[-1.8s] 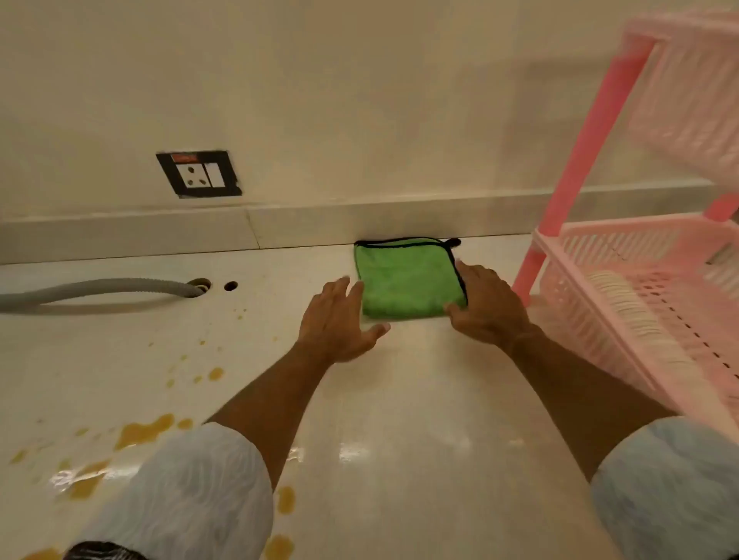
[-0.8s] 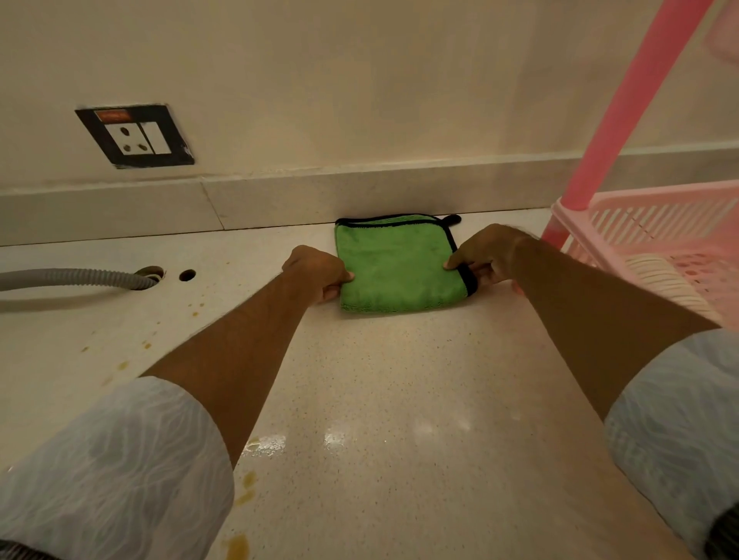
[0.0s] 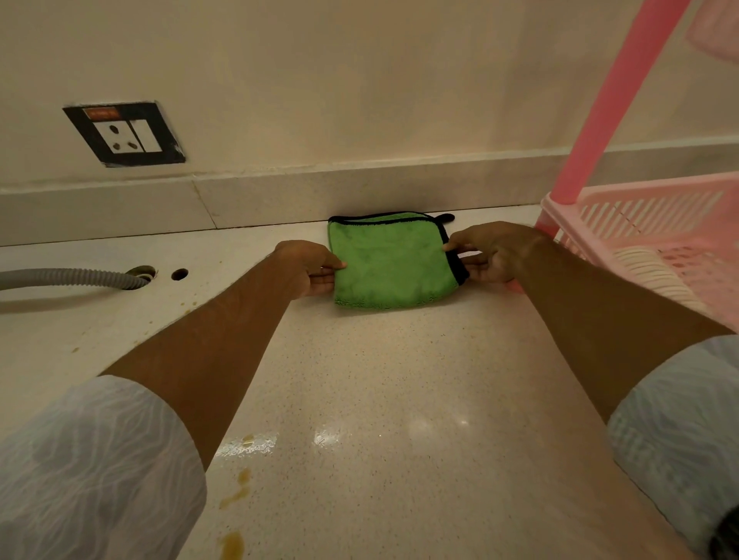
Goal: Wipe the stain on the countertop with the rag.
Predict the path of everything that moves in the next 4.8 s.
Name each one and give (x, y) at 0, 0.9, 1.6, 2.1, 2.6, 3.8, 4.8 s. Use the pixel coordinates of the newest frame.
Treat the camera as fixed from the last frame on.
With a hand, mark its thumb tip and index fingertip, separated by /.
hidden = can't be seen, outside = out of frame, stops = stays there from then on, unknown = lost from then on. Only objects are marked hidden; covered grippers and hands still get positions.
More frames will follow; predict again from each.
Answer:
green rag with black trim: (393, 261) (388, 260) (302, 255) (49, 262) outside outside outside
left hand: (345, 274)/(340, 266) (334, 265)/(329, 257) (213, 243)/(204, 235) outside outside outside outside
right hand: (443, 255)/(446, 250) (442, 255)/(445, 245) (378, 210)/(381, 199) (145, 181)/(143, 167) (72, 444)/(70, 438) outside outside

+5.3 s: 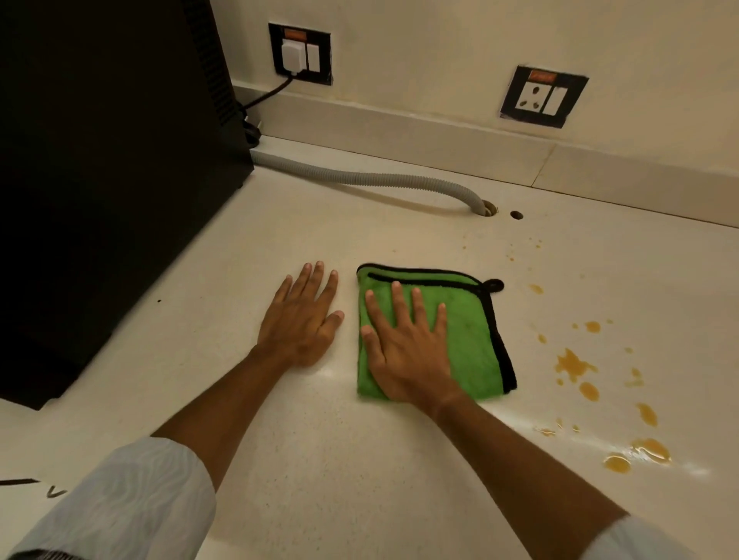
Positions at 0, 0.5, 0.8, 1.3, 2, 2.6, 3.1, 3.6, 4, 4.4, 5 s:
green rag with black trim: (433, 334) (437, 301) (432, 272) (441, 270) (506, 318) (542, 280) (554, 264) (572, 238) (595, 254) (653, 340) (680, 423)
left hand: (337, 309)/(332, 267) (337, 308)/(330, 266) (339, 309)/(333, 266) (339, 309)/(333, 265) (379, 279)/(370, 236) (384, 272)/(374, 232) (396, 267)/(384, 227) (418, 259)/(409, 219) (419, 261)/(410, 221) (408, 261)/(397, 220) (399, 316)/(379, 268)
right hand: (367, 325)/(373, 287) (380, 285)/(391, 254) (377, 268)/(386, 238) (388, 255)/(403, 229) (452, 305)/(457, 273) (505, 258)/(529, 235) (519, 243)/(550, 227) (538, 221)/(562, 207) (557, 243)/(572, 222) (607, 333)/(611, 295) (618, 383)/(655, 359)

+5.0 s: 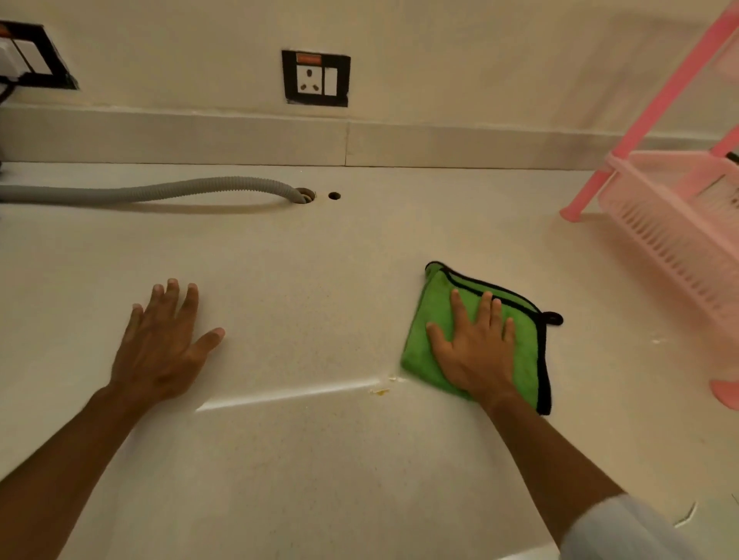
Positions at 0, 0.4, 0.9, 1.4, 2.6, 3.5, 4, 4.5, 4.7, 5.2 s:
green rag with black trim: (480, 338) (484, 363) (452, 387) (403, 395) (309, 301) (302, 300) (386, 359) (445, 341) (439, 333) (424, 295)
left hand: (216, 332)/(187, 286) (215, 338)/(187, 291) (214, 336)/(187, 290) (215, 337)/(188, 289) (148, 348)/(123, 304) (148, 347)/(123, 304) (151, 346)/(127, 304) (150, 349)/(128, 309) (147, 350)/(128, 317) (146, 350)/(123, 310)
right hand: (432, 323)/(457, 292) (437, 346)/(460, 310) (402, 386)/(416, 336) (352, 393)/(363, 339) (238, 324)/(250, 278) (238, 314)/(251, 272) (315, 358)/(338, 311) (381, 340)/(398, 300) (416, 329)/(437, 296) (392, 289)/(410, 257)

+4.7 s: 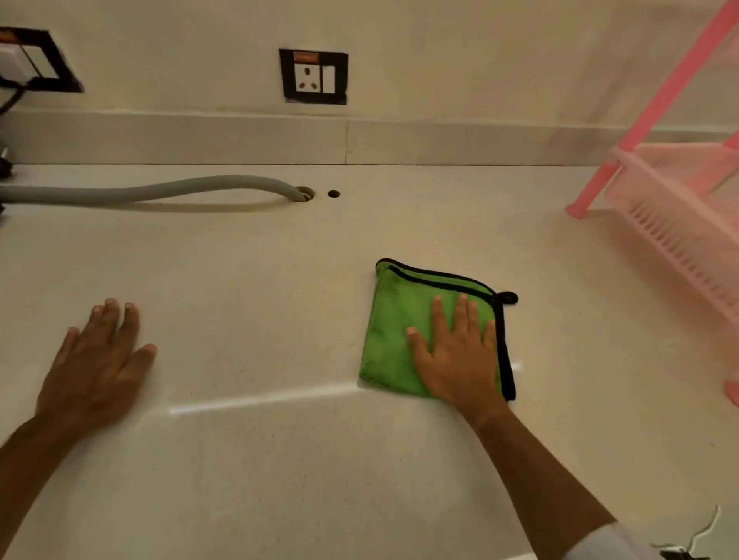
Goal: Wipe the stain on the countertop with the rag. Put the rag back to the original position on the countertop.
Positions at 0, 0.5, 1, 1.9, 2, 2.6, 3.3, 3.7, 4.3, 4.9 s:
green rag with black trim: (436, 331) (422, 294) (398, 302) (255, 298) (268, 325) (336, 320) (348, 317) stops
left hand: (145, 347)/(128, 314) (142, 346)/(122, 307) (142, 347)/(118, 305) (144, 343)/(123, 300) (144, 342)/(123, 299) (144, 345)/(119, 302) (247, 317)/(238, 305) (286, 311)/(275, 321) (293, 310)/(275, 313) (293, 309)/(279, 311)
right hand: (411, 327)/(435, 294) (388, 287)/(408, 255) (360, 294)/(381, 258) (213, 306)/(228, 263) (223, 329)/(234, 281) (293, 312)/(316, 272) (412, 307)/(423, 311) (391, 317)/(407, 314) (380, 301)/(391, 305) (398, 301)/(403, 297)

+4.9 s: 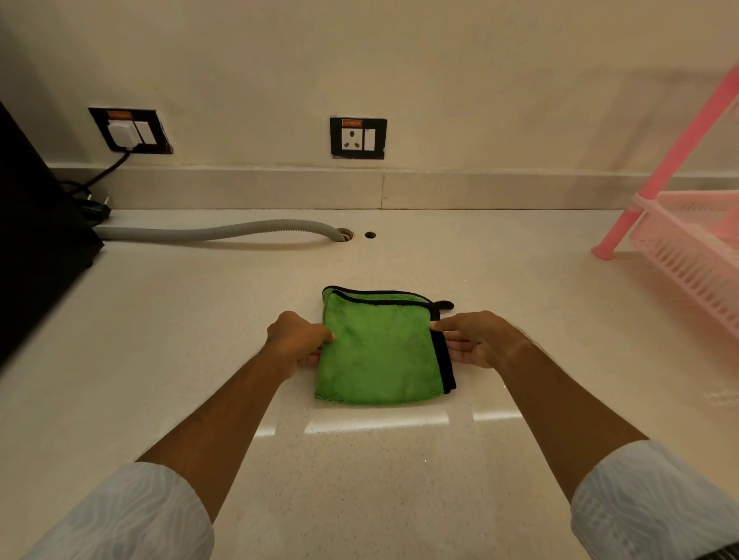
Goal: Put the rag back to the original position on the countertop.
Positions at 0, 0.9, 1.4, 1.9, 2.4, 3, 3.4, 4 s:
green rag with black trim: (382, 348) (383, 348) (382, 349) (404, 321) (485, 259) (541, 201) (528, 211) (512, 254)
left hand: (335, 337)/(323, 339) (334, 339)/(320, 338) (333, 339)/(324, 336) (350, 307)/(340, 300) (444, 236)/(431, 230) (510, 186)/(495, 181) (493, 204)/(484, 200) (486, 229)/(473, 232)
right hand: (429, 333)/(434, 331) (423, 342)/(431, 337) (431, 338)/(438, 331) (461, 310)/(469, 304) (558, 244)/(566, 236) (598, 181)/(607, 175) (574, 200)/(579, 197) (543, 237)/(552, 235)

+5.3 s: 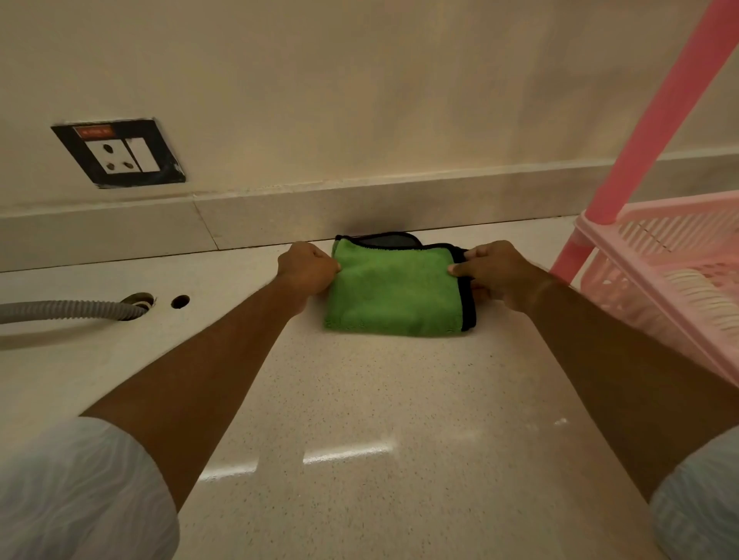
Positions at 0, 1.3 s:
left hand: (336, 266)/(333, 270) (348, 252)/(339, 244)
right hand: (447, 274)/(454, 261) (445, 247)/(454, 235)

